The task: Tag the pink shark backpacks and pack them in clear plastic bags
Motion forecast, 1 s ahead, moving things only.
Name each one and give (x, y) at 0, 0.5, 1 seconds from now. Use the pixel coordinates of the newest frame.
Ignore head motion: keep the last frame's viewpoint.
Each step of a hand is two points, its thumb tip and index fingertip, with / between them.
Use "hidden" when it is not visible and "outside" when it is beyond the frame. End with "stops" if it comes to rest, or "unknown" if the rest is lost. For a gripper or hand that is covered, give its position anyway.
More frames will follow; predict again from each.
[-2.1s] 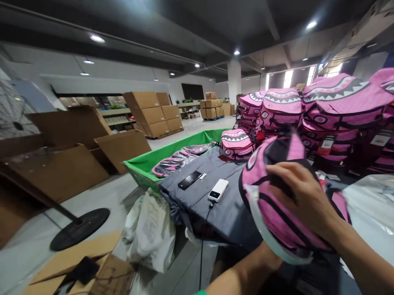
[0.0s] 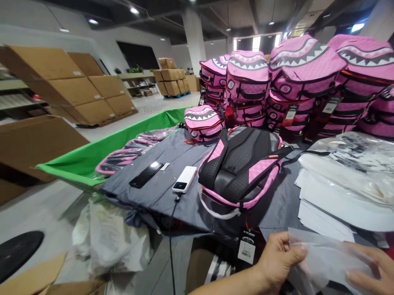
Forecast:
black hang tag with barcode: (247, 247) (247, 251) (235, 262)
left hand: (311, 252)/(313, 250) (249, 232)/(244, 218) (241, 216)/(241, 230)

